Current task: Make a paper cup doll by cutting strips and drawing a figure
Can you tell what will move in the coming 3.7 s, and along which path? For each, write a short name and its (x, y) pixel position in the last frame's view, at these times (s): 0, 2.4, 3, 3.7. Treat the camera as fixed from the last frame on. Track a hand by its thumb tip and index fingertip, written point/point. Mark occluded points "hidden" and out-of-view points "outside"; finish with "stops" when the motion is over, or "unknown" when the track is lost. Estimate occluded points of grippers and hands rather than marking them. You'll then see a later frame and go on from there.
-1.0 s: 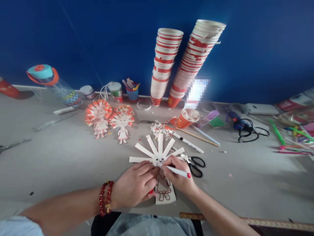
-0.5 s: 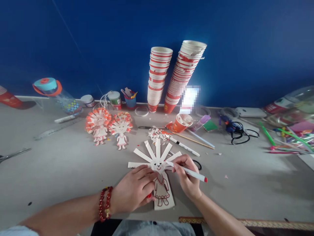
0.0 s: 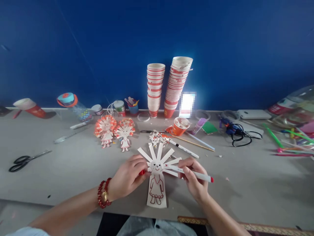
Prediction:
white marker with red end: (191, 174) outside (154, 135) (151, 134)
red marker cap: (142, 172) hidden (147, 135) (142, 134)
left hand: (150, 172)/(145, 175) outside (148, 132)/(145, 133) (132, 166)/(131, 172)

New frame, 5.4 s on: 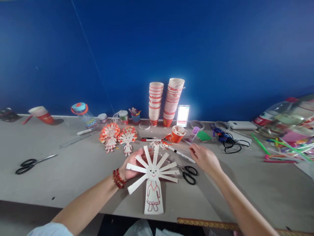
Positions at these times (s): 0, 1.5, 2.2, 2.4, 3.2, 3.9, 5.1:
paper cup doll with cut strips and drawn figure: hidden (156, 178) (159, 169) (157, 170) (158, 173) (158, 176) (160, 174)
thin wooden stick: (182, 147) (170, 145) (179, 147) (178, 151) (183, 151) (185, 151) (185, 156)
right hand: (191, 151)/(190, 152) (166, 153)/(165, 159) (177, 153)/(172, 155) (176, 157)/(170, 155) (174, 157)/(166, 153) (174, 158)/(165, 156) (171, 157)/(169, 160)

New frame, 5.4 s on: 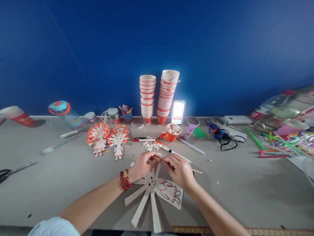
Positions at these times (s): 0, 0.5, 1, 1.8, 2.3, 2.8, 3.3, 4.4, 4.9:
paper cup doll with cut strips and drawn figure: (153, 183) (153, 183) (153, 180) (153, 179) (154, 178) (154, 175) stops
left hand: (162, 159)/(161, 161) (160, 160)/(161, 162) (161, 160)/(161, 160) (158, 160)/(160, 160) (159, 159)/(160, 159) (159, 160)/(160, 160) (156, 160)/(159, 161) stops

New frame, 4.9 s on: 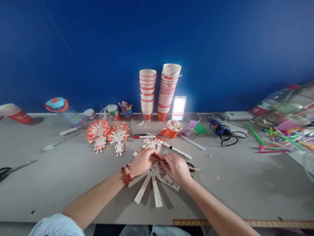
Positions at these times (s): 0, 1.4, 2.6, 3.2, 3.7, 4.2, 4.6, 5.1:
paper cup doll with cut strips and drawn figure: (155, 170) (154, 167) (149, 180) (149, 181) (149, 182) (150, 180) (151, 180) (149, 176)
thin wooden stick: (176, 163) (189, 161) (176, 160) (174, 159) (173, 157) (173, 154) (174, 152) (172, 154)
left hand: (156, 158)/(159, 158) (148, 156)/(156, 149) (153, 157)/(151, 149) (155, 154)/(155, 154) (155, 152)/(155, 153) (152, 148)/(152, 155) (151, 149)/(152, 154) (151, 151)/(153, 152)
right hand: (162, 160)/(162, 162) (174, 154)/(171, 153) (159, 150)/(157, 151) (160, 155)/(156, 154) (160, 154)/(155, 155) (159, 152)/(154, 153) stops

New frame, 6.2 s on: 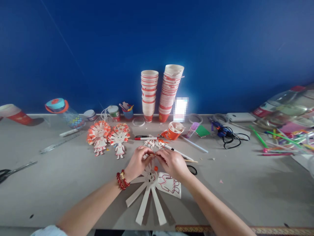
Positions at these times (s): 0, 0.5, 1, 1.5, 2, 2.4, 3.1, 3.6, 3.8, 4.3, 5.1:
paper cup doll with cut strips and drawn figure: (153, 178) (153, 177) (153, 176) (153, 175) (153, 172) (152, 172) (152, 171) (152, 172) (153, 171) (152, 171) (154, 168)
thin wooden stick: (175, 158) (175, 156) (174, 157) (175, 157) (176, 159) (175, 159) (175, 161) (174, 160) (175, 159) (174, 158) (188, 156)
left hand: (154, 155)/(154, 155) (154, 155)/(155, 156) (154, 156)/(154, 155) (153, 155)/(154, 156) (154, 156)/(155, 156) (153, 156)/(155, 157) (153, 156)/(155, 158) (153, 157)/(156, 159) (153, 156)/(156, 156) (152, 156)/(155, 157) (146, 153)/(151, 146)
right hand: (158, 156)/(156, 157) (159, 156)/(158, 161) (158, 156)/(156, 157) (158, 157)/(158, 160) (159, 157)/(158, 159) (159, 157)/(157, 160) (159, 157)/(160, 163) (159, 157)/(160, 164) (159, 157)/(160, 163) (158, 157)/(159, 163) (169, 154)/(164, 151)

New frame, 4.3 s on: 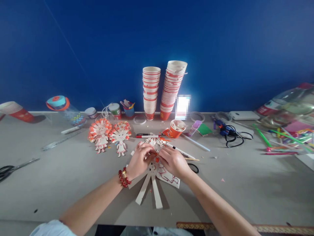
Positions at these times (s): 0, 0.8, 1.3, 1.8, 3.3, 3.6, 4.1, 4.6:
paper cup doll with cut strips and drawn figure: (154, 168) (155, 165) (153, 165) (155, 168) (156, 181) stops
thin wooden stick: (176, 156) (190, 154) (181, 157) (176, 152) stops
left hand: (154, 154)/(157, 155) (147, 150)/(153, 144) (149, 148)/(152, 142) (151, 146)/(153, 143) (158, 150)/(159, 154) stops
right hand: (159, 155)/(161, 160) (170, 152)/(165, 149) (166, 150)/(162, 149) (164, 150)/(158, 148) (164, 151)/(158, 151) (163, 151)/(157, 146) (163, 152)/(159, 150) (164, 152)/(158, 153)

